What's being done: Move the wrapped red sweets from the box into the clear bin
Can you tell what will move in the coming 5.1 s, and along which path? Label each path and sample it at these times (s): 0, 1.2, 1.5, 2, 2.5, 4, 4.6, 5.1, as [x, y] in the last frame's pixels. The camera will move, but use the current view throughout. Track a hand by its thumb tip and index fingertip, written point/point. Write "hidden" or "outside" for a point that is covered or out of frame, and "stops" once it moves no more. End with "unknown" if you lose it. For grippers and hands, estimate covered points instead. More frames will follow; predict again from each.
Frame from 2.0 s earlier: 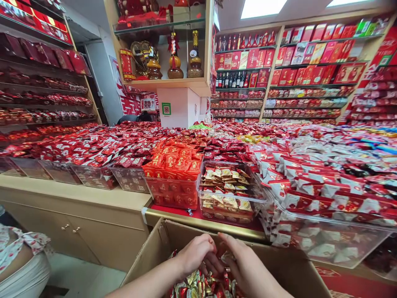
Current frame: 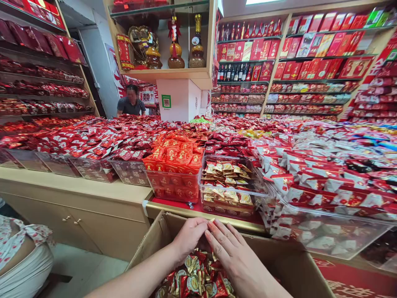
left hand: [212, 221]/[214, 232] [201, 290]/[210, 284] [201, 292]/[211, 289] [203, 293]/[211, 291] [200, 296]/[211, 288] [199, 297]/[209, 293] [198, 294]/[209, 288] [202, 297]/[208, 297]
right hand: [227, 257]/[205, 233] [208, 170]/[208, 163] [205, 175]/[207, 161] [205, 171]/[209, 160] [206, 175]/[208, 163] [209, 174]/[217, 162] [207, 166]/[214, 157] unknown

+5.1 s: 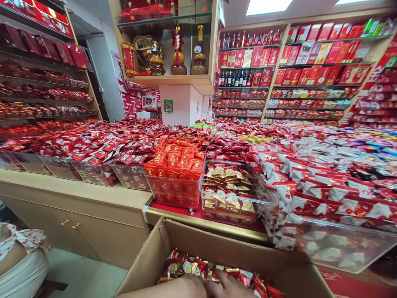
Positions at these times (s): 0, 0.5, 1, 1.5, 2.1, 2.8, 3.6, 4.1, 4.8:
red and gold wrapped sweets: hidden [213, 277] [214, 242] [216, 242] [219, 242] [219, 243] [220, 244] [218, 246] [217, 248]
left hand: outside [205, 291]/[219, 277] [218, 256]/[223, 233] [220, 246]/[220, 221] [222, 247]/[225, 240] [218, 233]/[220, 224] [223, 248]/[221, 229] [223, 250]/[219, 233] [221, 251]/[218, 235]

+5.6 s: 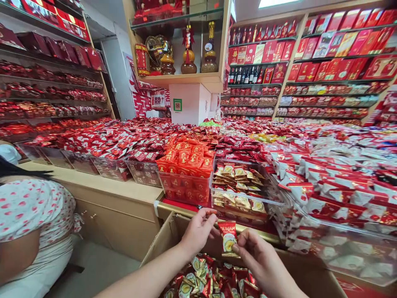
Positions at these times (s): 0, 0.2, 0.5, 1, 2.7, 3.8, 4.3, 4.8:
red and gold wrapped sweets: [228, 238] [234, 194] [230, 163] [220, 167] hidden hidden hidden hidden
red and gold wrapped sweets: hidden hidden hidden hidden [221, 266] [229, 237] [227, 229] [231, 229]
left hand: [217, 215]/[217, 214] [217, 218]/[217, 215] [219, 222]/[218, 220] [218, 227]/[221, 225] [217, 265]/[223, 262] [231, 239]/[225, 233] [230, 233]/[224, 225] [226, 226]/[226, 226]
right hand: [235, 244]/[241, 250] [244, 201]/[243, 201] [236, 163]/[236, 162] [223, 166]/[222, 169] [218, 278]/[215, 272] [232, 236]/[239, 247] [234, 238]/[235, 238] [237, 235]/[235, 234]

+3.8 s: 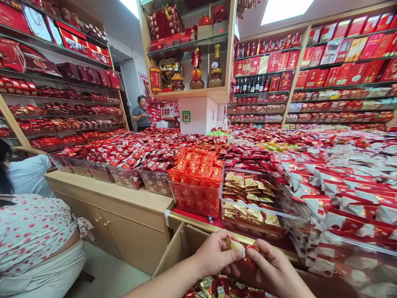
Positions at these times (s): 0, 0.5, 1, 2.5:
red and gold wrapped sweets: [242, 250] [240, 241] [244, 241] [236, 182]
left hand: [245, 252]/[238, 246] [243, 246]/[236, 237] [239, 238]/[239, 238] [222, 223]/[232, 243]
right hand: [246, 250]/[253, 263] [248, 252]/[248, 252] [251, 248]/[249, 247] [238, 195]/[237, 198]

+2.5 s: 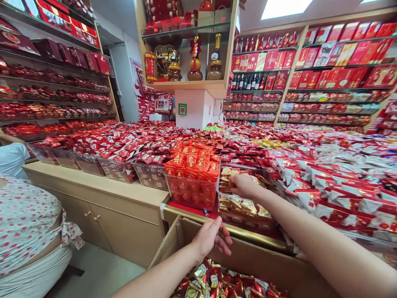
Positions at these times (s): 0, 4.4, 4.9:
left hand: [219, 215]/[228, 235] [225, 288]/[231, 276] [233, 286]/[237, 277]

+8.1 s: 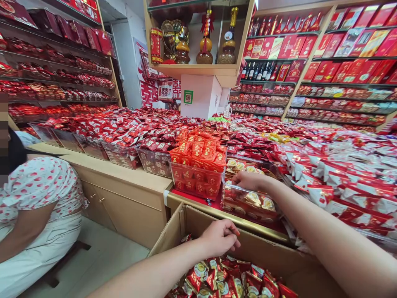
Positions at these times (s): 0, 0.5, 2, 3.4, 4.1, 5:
red and gold wrapped sweets: hidden hidden hidden [244, 243] [239, 248] [239, 249]
left hand: [235, 240]/[239, 236] [235, 242]/[239, 237] outside/[220, 285] [240, 232]/[243, 247] [241, 248]/[239, 239] [242, 260]/[245, 228]
right hand: [235, 193]/[235, 192] [235, 198]/[233, 195] [237, 279]/[235, 274] [250, 238]/[249, 251] [244, 248]/[243, 255] [244, 243]/[242, 241]

